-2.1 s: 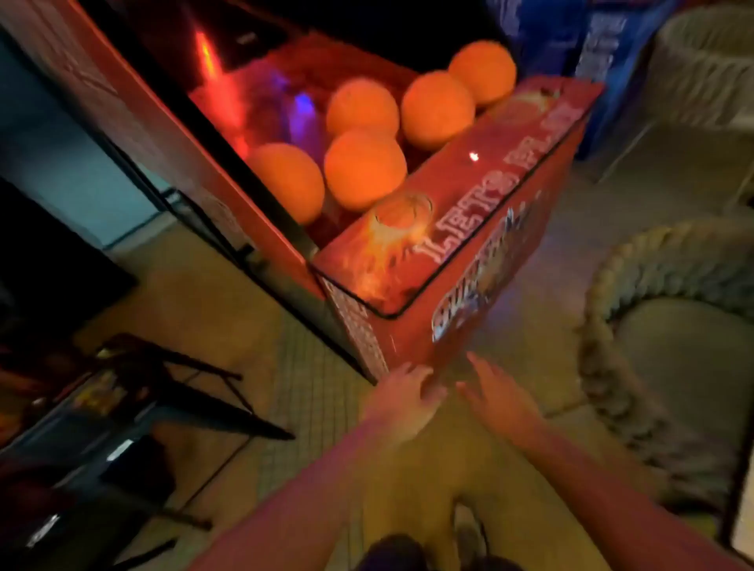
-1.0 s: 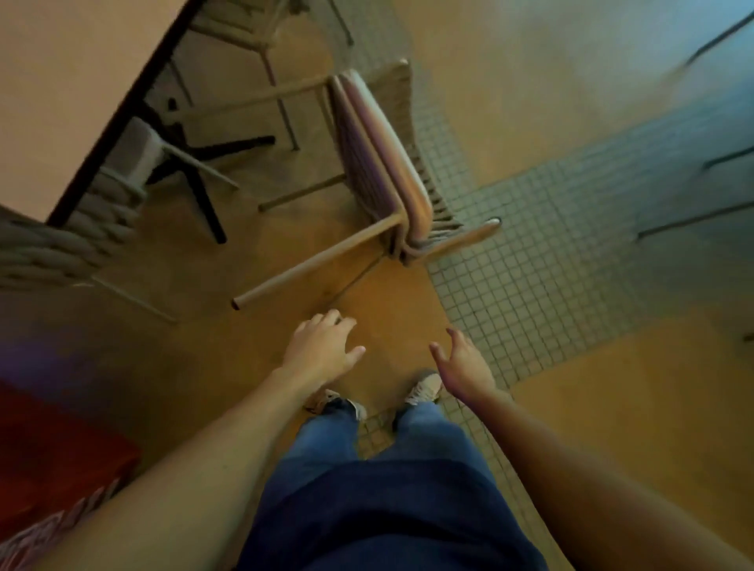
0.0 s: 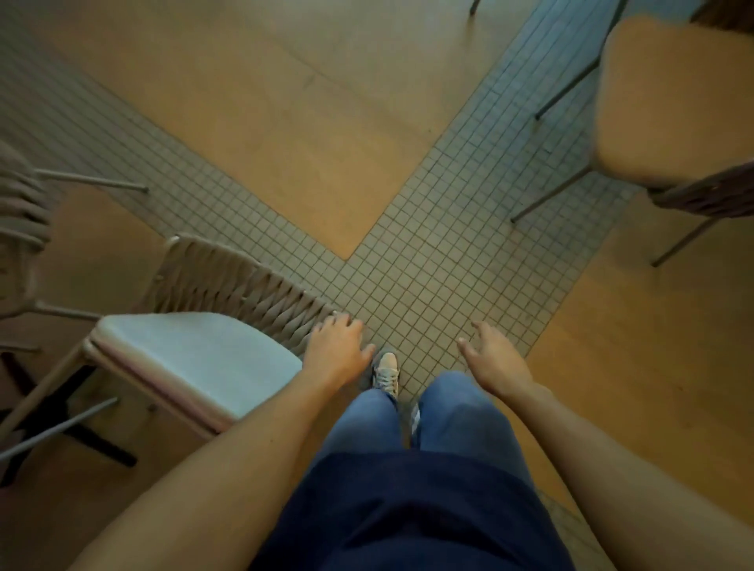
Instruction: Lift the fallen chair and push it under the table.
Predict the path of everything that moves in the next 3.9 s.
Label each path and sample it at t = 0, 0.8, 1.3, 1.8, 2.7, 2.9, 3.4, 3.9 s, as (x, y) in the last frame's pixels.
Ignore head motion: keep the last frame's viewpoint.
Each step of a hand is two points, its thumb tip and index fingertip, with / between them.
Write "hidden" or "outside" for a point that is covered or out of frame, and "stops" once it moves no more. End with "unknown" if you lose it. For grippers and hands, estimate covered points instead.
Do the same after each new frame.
woven armchair with seat cushion: (206, 353) (206, 353) (206, 353) (206, 353) (271, 362) (266, 356) (225, 333) (192, 329)
left hand: (372, 341)/(360, 325) (278, 246)/(297, 249) (262, 280)/(278, 275) (307, 275)/(311, 269) (332, 321)/(338, 327) (330, 317)/(338, 323) (328, 286)/(341, 296) (300, 275)/(318, 281)
right hand: (460, 338)/(473, 322) (369, 127)/(373, 139) (220, 149)/(226, 151) (210, 207)/(223, 210) (263, 277)/(266, 279) (260, 277)/(261, 275) (233, 228)/(233, 228) (176, 208)/(185, 204)

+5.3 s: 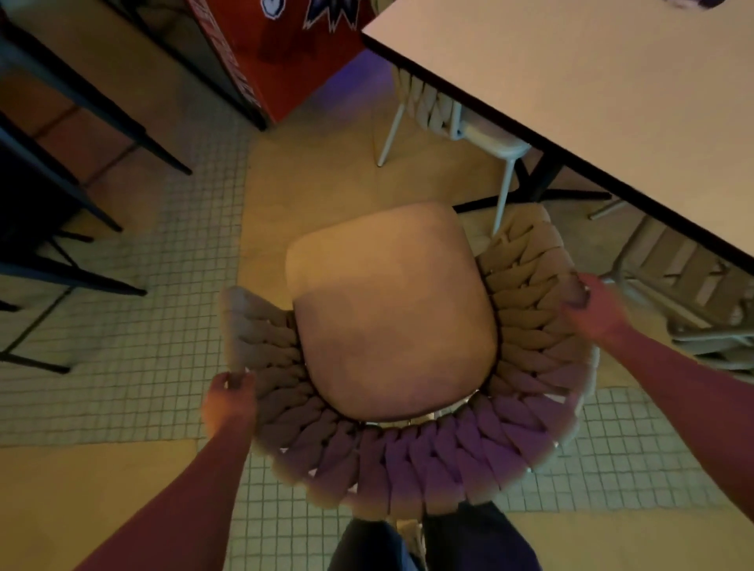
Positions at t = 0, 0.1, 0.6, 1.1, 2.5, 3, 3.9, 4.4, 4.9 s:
woven armchair with seat cushion: (401, 353) (400, 354) (390, 360) (388, 365) (409, 317) (412, 323) (417, 325) (415, 327) (435, 243)
left hand: (251, 370)/(235, 374) (250, 359)/(230, 363) (240, 333)/(223, 337) (264, 277)/(247, 272) (331, 178)/(317, 174) (335, 182)/(319, 178) (340, 179)/(325, 175) (339, 181)/(323, 175) (417, 203)/(408, 189)
right hand: (558, 306)/(578, 276) (554, 302)/(574, 279) (551, 341)/(580, 303) (547, 418)/(603, 393) (541, 382)/(604, 371) (549, 383)/(609, 379) (554, 383)/(615, 378) (553, 385)/(615, 379) (585, 395)/(605, 405)

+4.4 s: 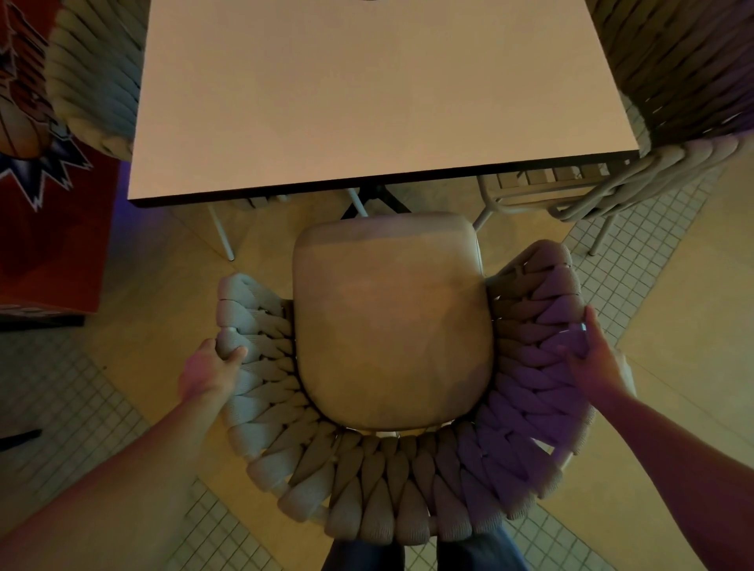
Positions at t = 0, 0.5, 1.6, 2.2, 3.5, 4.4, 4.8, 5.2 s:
woven armchair with seat cushion: (394, 365) (593, 179) stops
woven armchair with bare slatted seat: (662, 112) (662, 112) (662, 112) (662, 112) (644, 89) (638, 90) (637, 74) (643, 62)
left hand: (244, 347)/(222, 353) (342, 316)/(319, 305) outside outside outside (723, 144)/(722, 164) (717, 125)/(718, 142) (715, 114)/(720, 131)
right hand: (558, 348)/(588, 307) (594, 346)/(604, 334) outside outside outside outside outside outside

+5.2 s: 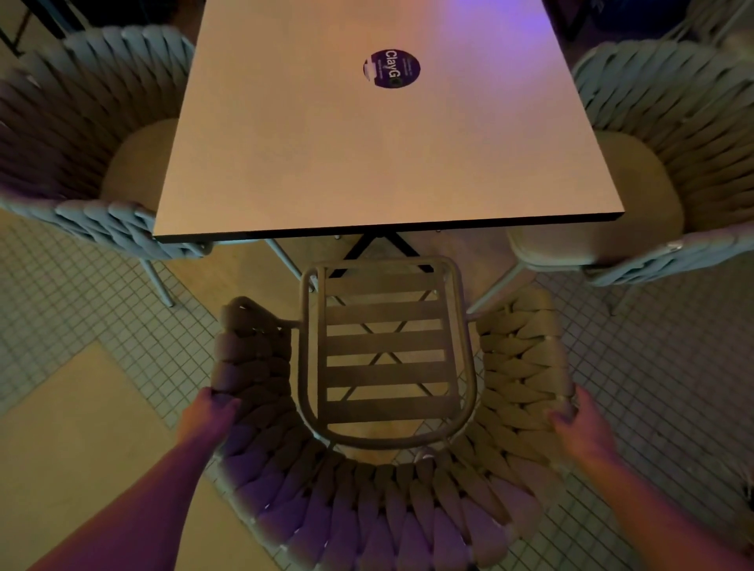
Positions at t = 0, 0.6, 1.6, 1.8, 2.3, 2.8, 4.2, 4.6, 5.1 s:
woven armchair with bare slatted seat: (389, 406) (395, 413) (397, 420) (507, 344) stops
left hand: (238, 403)/(220, 407) (249, 415)/(229, 418) (244, 407)/(220, 401) (287, 390)/(266, 378) (601, 401)/(568, 390) outside/(742, 298) outside outside outside
right hand: (548, 411)/(564, 386) (559, 420)/(574, 396) (565, 423)/(573, 411) (580, 430)/(593, 418) (734, 452)/(727, 439) outside outside (741, 52)/(723, 57) (687, 64)/(669, 64)

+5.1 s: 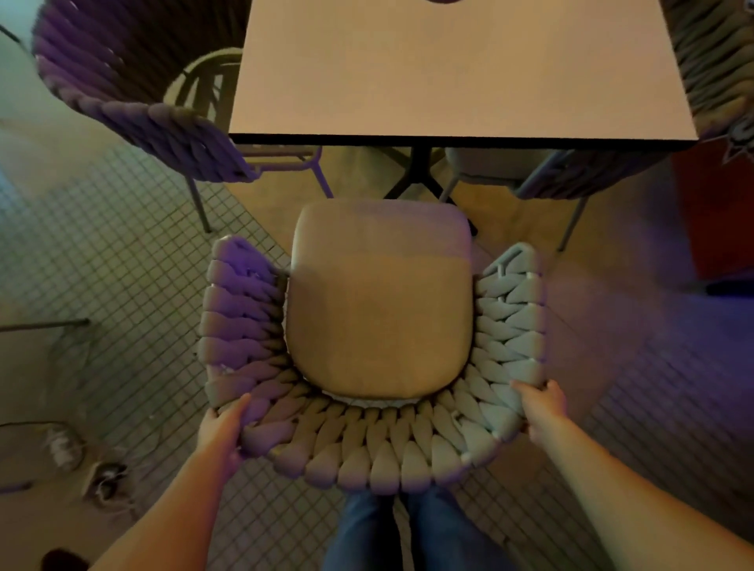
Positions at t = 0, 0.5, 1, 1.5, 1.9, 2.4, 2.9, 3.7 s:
woven armchair with seat cushion: (377, 341) (384, 344) (422, 360) (456, 347) (443, 345) stops
left hand: (251, 394)/(246, 393) (265, 409)/(260, 408) (312, 423)/(305, 418) (354, 400)/(344, 395) (336, 397)/(326, 393) (335, 405)/(326, 399) (302, 330)/(278, 317) (302, 318)/(284, 296)
right hand: (509, 380)/(530, 381) (518, 381)/(539, 378) (567, 404)/(582, 399) (608, 387)/(618, 382) (590, 389)/(599, 387) (588, 388)/(597, 385) (611, 329)/(624, 307) (609, 320)/(622, 286)

